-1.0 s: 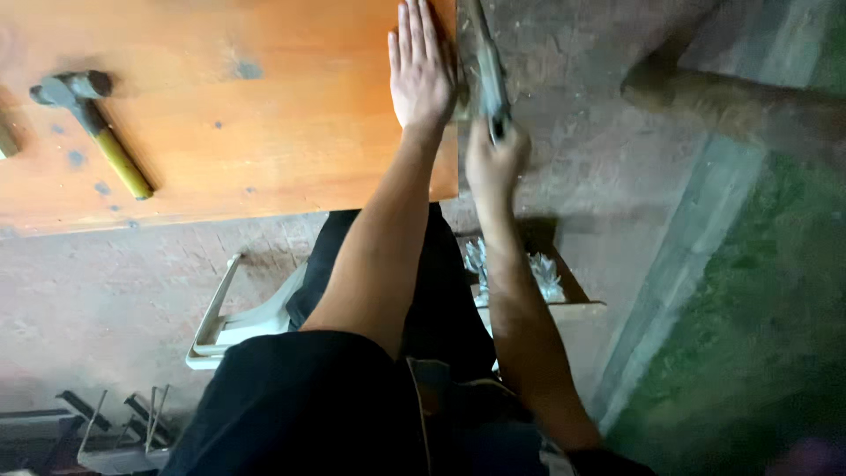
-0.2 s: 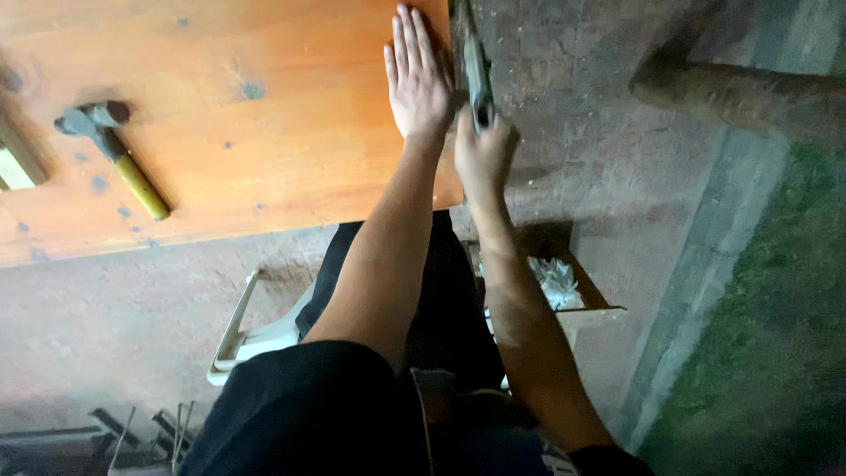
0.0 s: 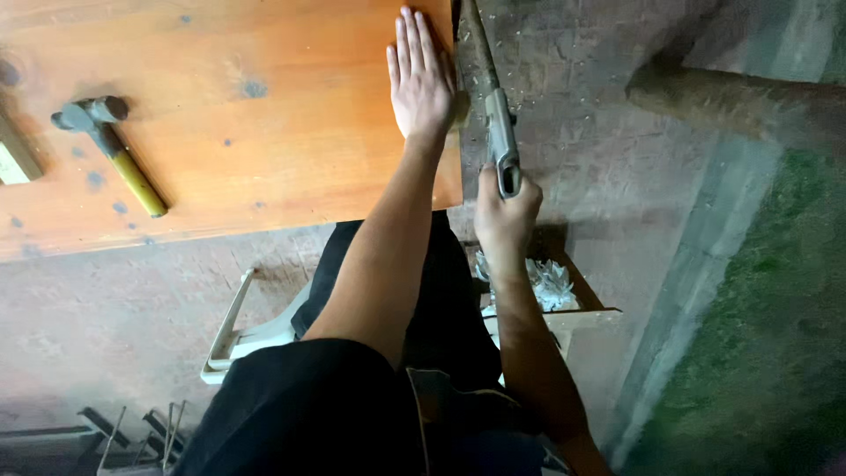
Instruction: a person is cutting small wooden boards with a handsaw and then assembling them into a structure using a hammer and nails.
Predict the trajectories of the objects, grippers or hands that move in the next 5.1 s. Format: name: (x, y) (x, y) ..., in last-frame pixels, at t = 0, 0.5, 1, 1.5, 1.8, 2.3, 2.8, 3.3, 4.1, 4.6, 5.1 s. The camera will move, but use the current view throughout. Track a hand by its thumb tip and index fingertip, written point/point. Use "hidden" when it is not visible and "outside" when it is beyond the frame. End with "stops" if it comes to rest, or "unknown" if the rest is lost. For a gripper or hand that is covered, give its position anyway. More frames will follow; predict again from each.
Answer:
gray-handled hacksaw: (496, 100) (487, 58) (488, 66) (490, 45) (486, 58) (500, 56) (499, 61) (504, 60) (523, 128) (585, 212) (594, 243)
small pale wooden board: (453, 110) (456, 100) (454, 103) (455, 104) (454, 104) (457, 102) (456, 102) (457, 106) (454, 104) (445, 90) (459, 99)
left hand: (439, 58)/(418, 12) (448, 49)/(420, 9) (444, 49)/(419, 9) (444, 50)/(419, 9) (442, 51)/(417, 11) (441, 55)/(421, 13) (436, 60)/(419, 15) (440, 66)/(420, 16) (449, 59)/(419, 4) (439, 120)/(424, 80) (454, 113)/(461, 84)
right hand: (489, 159)/(488, 188) (482, 125)/(484, 150) (485, 135)/(480, 159) (486, 113)/(488, 135) (484, 120)/(481, 148) (492, 119)/(487, 139) (490, 119)/(483, 142) (498, 121)/(492, 134) (514, 191)/(516, 198) (568, 265)/(563, 275) (580, 285)/(575, 310)

